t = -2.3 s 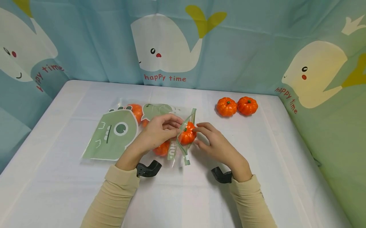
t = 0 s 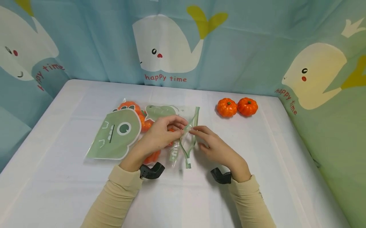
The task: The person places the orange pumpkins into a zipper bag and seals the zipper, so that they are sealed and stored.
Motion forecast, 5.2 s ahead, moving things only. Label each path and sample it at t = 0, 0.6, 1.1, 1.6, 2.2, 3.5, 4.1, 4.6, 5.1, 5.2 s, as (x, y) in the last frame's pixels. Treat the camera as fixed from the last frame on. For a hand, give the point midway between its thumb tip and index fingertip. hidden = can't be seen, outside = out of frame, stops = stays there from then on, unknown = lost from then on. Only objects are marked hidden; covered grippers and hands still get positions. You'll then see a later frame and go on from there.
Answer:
small orange pumpkin: (227, 108) (227, 108) (225, 108) (225, 107) (225, 107) (222, 115) (216, 122) (208, 128) (197, 133) (195, 134)
right hand: (194, 138) (218, 119) (230, 107) (227, 107) (226, 106) (223, 114) (216, 121) (208, 127) (195, 134) (193, 135)

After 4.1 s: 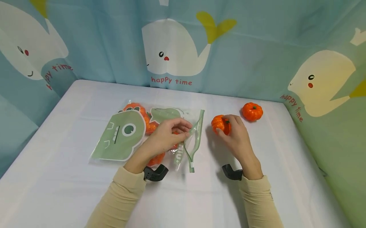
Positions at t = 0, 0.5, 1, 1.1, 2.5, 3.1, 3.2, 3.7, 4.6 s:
small orange pumpkin: (221, 125) (213, 131) (202, 136) (200, 137) (194, 135) (192, 139) (192, 138) (193, 138) (195, 139)
right hand: (221, 124) (213, 130) (200, 137) (197, 138) (195, 145) (194, 146) (195, 145) (196, 144) (196, 139)

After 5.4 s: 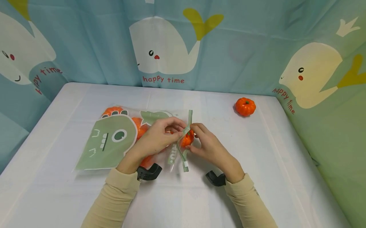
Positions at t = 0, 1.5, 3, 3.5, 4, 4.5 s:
small orange pumpkin: (186, 137) (186, 138) (179, 126) stops
left hand: (185, 131) (185, 130) (187, 131) (192, 137) (189, 134) (189, 131)

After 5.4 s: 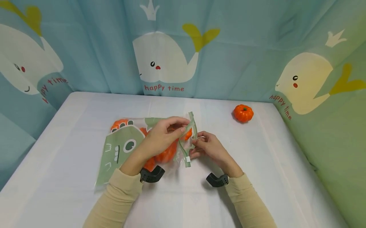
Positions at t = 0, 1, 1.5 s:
clear zipper bag with green dinosaur print: (145, 147) (173, 127) (187, 101)
small orange pumpkin: (183, 131) (192, 99) (180, 95)
left hand: (188, 126) (175, 87) (155, 70)
right hand: (192, 141) (210, 95) (216, 64)

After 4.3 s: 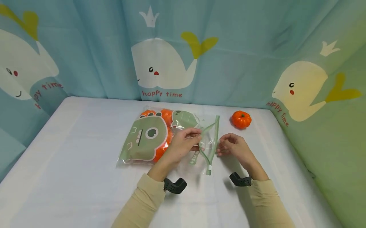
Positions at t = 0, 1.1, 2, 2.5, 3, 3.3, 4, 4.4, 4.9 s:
clear zipper bag with green dinosaur print: (169, 138) (168, 138) (169, 138) (169, 138) (168, 137) (167, 137) (164, 135) stops
small orange pumpkin: (241, 120) (238, 119) (238, 118) (239, 119) (237, 119) (234, 121) (224, 126) (217, 129) (208, 134)
left hand: (202, 135) (203, 138) (204, 138) (204, 138) (202, 136) (200, 134) (196, 132) stops
right hand: (221, 141) (240, 117) (237, 117) (237, 118) (234, 118) (232, 120) (222, 124) (214, 127) (205, 134)

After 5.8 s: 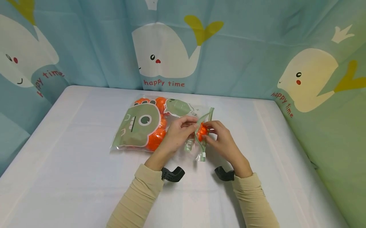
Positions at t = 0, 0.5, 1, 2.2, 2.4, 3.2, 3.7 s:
small orange pumpkin: (201, 132) (196, 132) (193, 133) (181, 132) stops
left hand: (199, 123) (199, 123) (199, 123) (207, 132) (208, 136) (205, 164) (201, 155)
right hand: (203, 131) (201, 134) (198, 137) (211, 113) (212, 113) (213, 110) (213, 109)

